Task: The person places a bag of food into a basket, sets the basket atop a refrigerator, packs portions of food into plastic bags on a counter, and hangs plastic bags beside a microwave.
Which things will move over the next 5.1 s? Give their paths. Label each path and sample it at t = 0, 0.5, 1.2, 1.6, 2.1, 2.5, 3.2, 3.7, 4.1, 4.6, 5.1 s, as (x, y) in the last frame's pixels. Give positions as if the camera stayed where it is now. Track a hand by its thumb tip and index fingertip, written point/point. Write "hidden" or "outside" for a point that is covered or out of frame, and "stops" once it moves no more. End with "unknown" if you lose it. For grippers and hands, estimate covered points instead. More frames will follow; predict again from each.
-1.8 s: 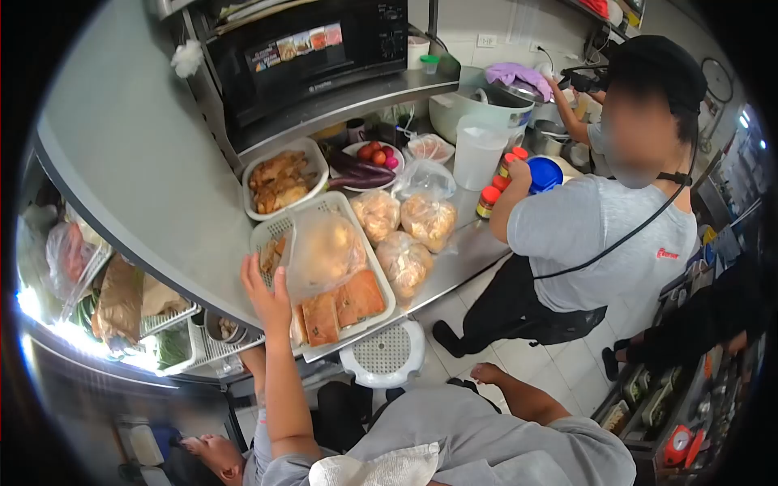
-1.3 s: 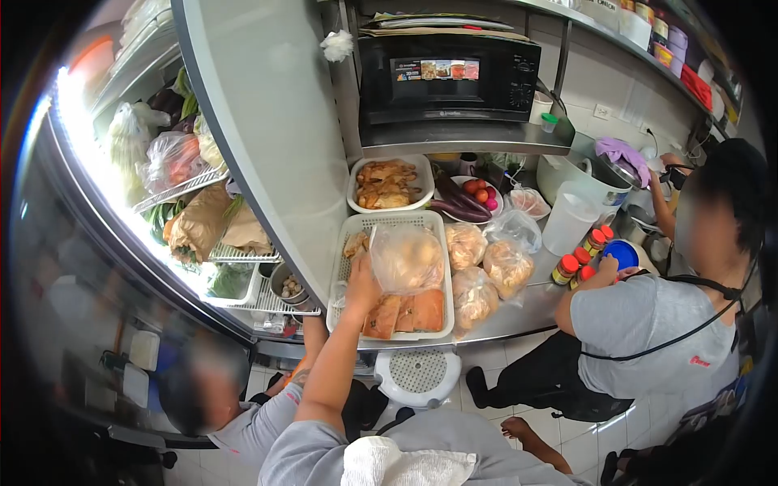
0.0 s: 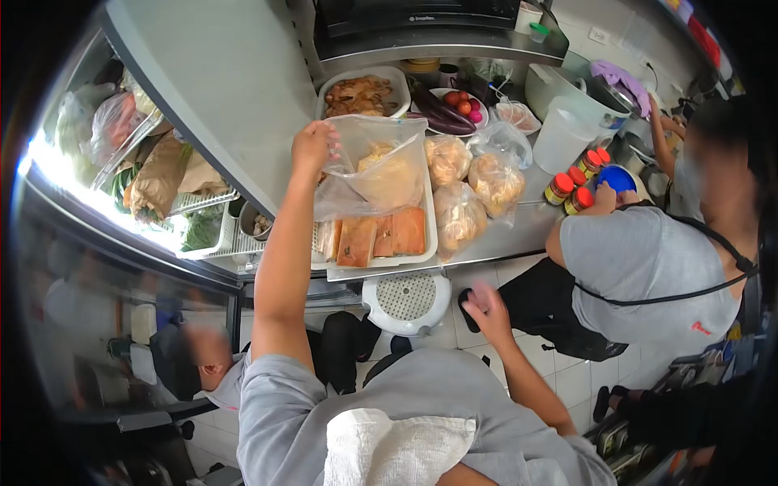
large clear plastic bag of chicken portions: (379, 168) (381, 176) (387, 170) (362, 166) (367, 151) (374, 149) (357, 148) (350, 123) (362, 123) (376, 155) (382, 168)
left hand: (326, 122)/(335, 127) (363, 150)/(365, 148) (378, 155)/(366, 146) (335, 138)/(352, 140) (321, 118)/(345, 111) (334, 107)/(354, 103) (333, 85)/(344, 98) (330, 55)/(335, 72) (349, 50)/(353, 68) (372, 93)/(373, 96) (379, 124)/(368, 119)
right hand: (465, 305)/(477, 280) (375, 162)/(379, 139) (339, 167)/(341, 161) (376, 202)/(382, 182) (395, 155)/(399, 140) (399, 151)/(401, 140) (401, 208)/(392, 202) (457, 271)/(443, 270) (461, 276)/(448, 274) (457, 279)/(444, 277) (433, 284)/(422, 283)

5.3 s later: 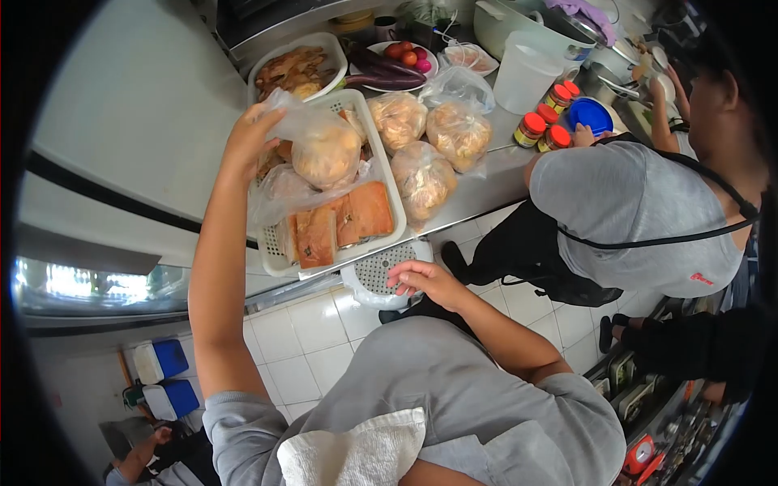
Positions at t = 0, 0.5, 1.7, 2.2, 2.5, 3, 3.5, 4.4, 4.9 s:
large clear plastic bag of chicken portions: (323, 148) (325, 137) (319, 141) (301, 128) (311, 119) (320, 117) (294, 130) (309, 116) (309, 116)
small knotted bag of chicken, round: hidden hidden hidden (391, 165) (362, 203) (355, 215) stops
small knotted bag of yellowish chicken: hidden hidden hidden (450, 130) (364, 194) (357, 191) stops
left hand: (282, 106)/(281, 103) (280, 103)/(285, 107) (262, 154)/(261, 177) (250, 161)/(247, 175) (277, 127)/(256, 106) (269, 117)/(276, 116) (265, 125)/(272, 126) (271, 107)/(281, 109) (274, 105)/(282, 107)
right hand: (403, 273)/(390, 272) (416, 157)/(404, 163) (327, 157)/(307, 136) (398, 138)/(404, 93) (360, 196)/(348, 173) (305, 136)/(304, 137) (299, 127)/(296, 129) (353, 186)/(349, 179) (320, 130)/(312, 129)

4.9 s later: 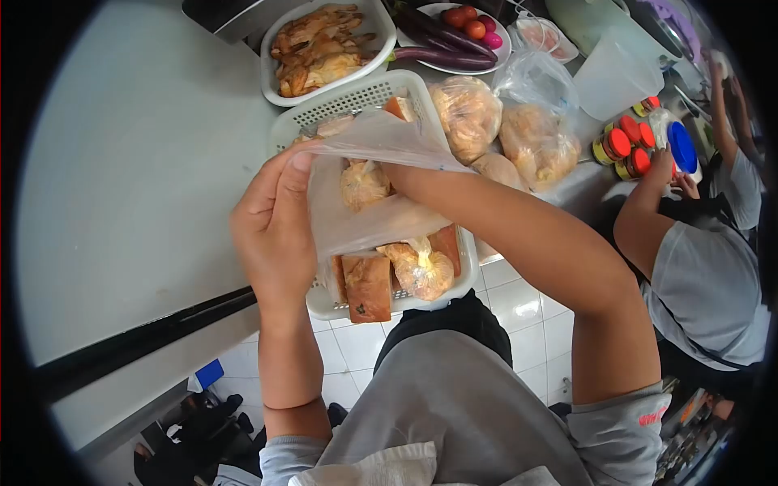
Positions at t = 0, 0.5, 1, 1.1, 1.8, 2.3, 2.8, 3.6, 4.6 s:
large clear plastic bag of chicken portions: (374, 188) (373, 156) (399, 175) (394, 158) (397, 149) (384, 202) (375, 182) (397, 165) (380, 170)
left hand: (302, 154)/(315, 145) (311, 161)/(321, 152) (353, 149)/(360, 141) (332, 115)/(349, 112) (310, 69)/(333, 77) (313, 169)/(328, 153) (305, 160)/(323, 148) (340, 157)/(354, 144) (311, 149)/(327, 135)
right hand: (370, 143)/(356, 138) (419, 99)/(408, 89) (422, 146)/(411, 135) (404, 129)/(394, 108) (437, 232)/(431, 212) (384, 164)/(368, 145) (375, 188)/(360, 172) (456, 135)/(464, 116) (377, 107)/(372, 99)

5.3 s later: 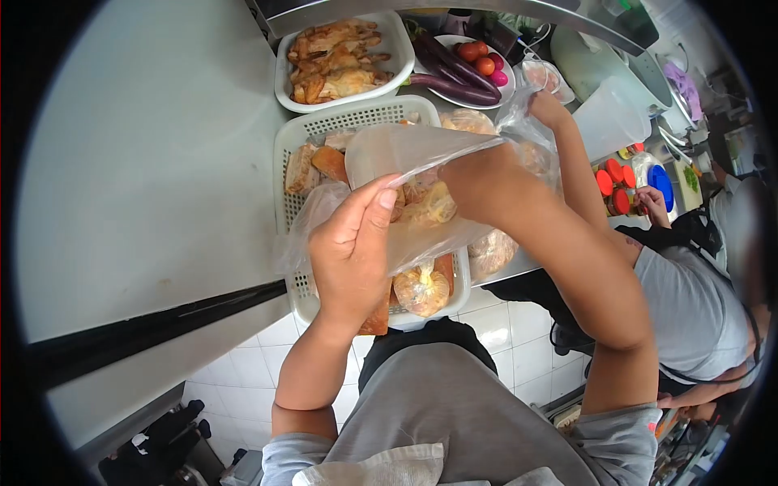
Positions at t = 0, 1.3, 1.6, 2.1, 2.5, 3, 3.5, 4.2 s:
large clear plastic bag of chicken portions: (423, 194) (419, 184) (419, 182) (401, 191) (409, 193) (424, 194) (433, 180) (421, 186)
small knotted bag of yellowish chicken: hidden (448, 234) (600, 225) (376, 196) (389, 192) (401, 185) (401, 185) hidden
left hand: (392, 190)/(394, 172) (346, 172)/(350, 156) (356, 167)/(364, 159) (322, 146)/(337, 141) (310, 161)/(328, 147) (289, 223)/(256, 183) (436, 239)/(440, 202) (428, 214)/(416, 214)
right hand: (458, 183)/(453, 176) (480, 249)/(481, 221) (600, 243)/(604, 227) (461, 222)/(459, 193) (503, 301)/(500, 292) (457, 334)/(455, 325) (454, 352)/(449, 345) (461, 356)/(458, 347)

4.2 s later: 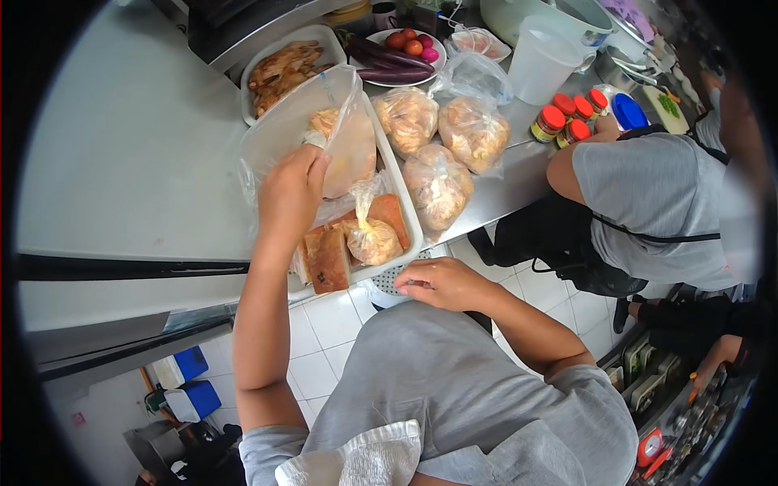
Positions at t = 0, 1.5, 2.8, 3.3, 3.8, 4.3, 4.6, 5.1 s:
large clear plastic bag of chicken portions: (319, 140) (304, 167) (288, 140) (309, 138) (284, 119) (301, 117) (315, 124) (324, 144)
left hand: (326, 157)/(321, 161) (359, 230)/(361, 215) (233, 116)/(255, 113) (242, 77)/(281, 79) (193, 97)/(212, 102) (228, 112)/(272, 94) (254, 117)/(294, 108) (281, 125)/(297, 126)
right hand: (407, 290)/(405, 283) (336, 184)/(336, 176) (336, 159)/(340, 139) (345, 118)/(324, 128) (327, 88)/(336, 84) (329, 103)/(325, 89) (354, 93)/(331, 94) (339, 131)/(344, 117)

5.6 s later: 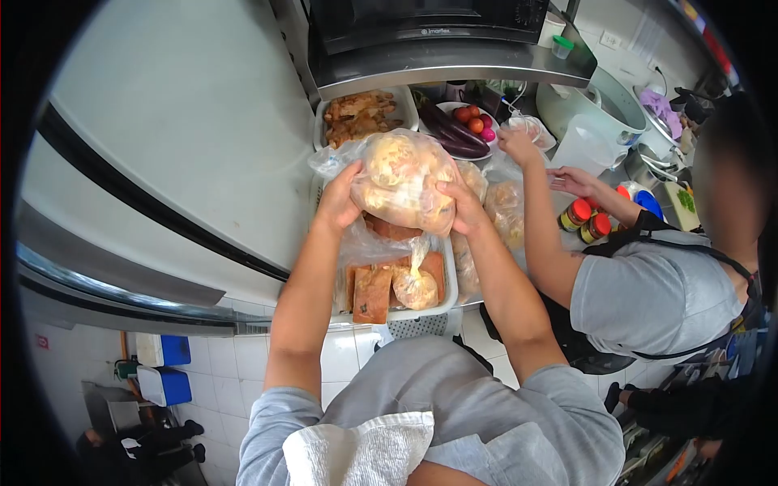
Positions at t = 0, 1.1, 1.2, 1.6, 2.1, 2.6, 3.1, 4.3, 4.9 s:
large clear plastic bag of chicken portions: (404, 180) (387, 185) (387, 198) (384, 196) (391, 210) (408, 213) (404, 223) (430, 193) (415, 213)
left hand: (359, 158)/(380, 159) (405, 144)/(409, 132) (401, 149)/(406, 129) (414, 218)/(377, 172) (404, 180)/(387, 162) (406, 182)/(409, 179) (404, 208)/(401, 199) (403, 159)/(402, 159) (379, 177)/(384, 171)
right hand: (443, 179)/(433, 151) (398, 184)/(418, 149) (378, 185)/(393, 160) (366, 149)/(371, 154) (343, 150)/(356, 171) (416, 179)/(423, 170) (439, 193)/(451, 206) (408, 152)/(412, 171) (393, 190)/(397, 186)

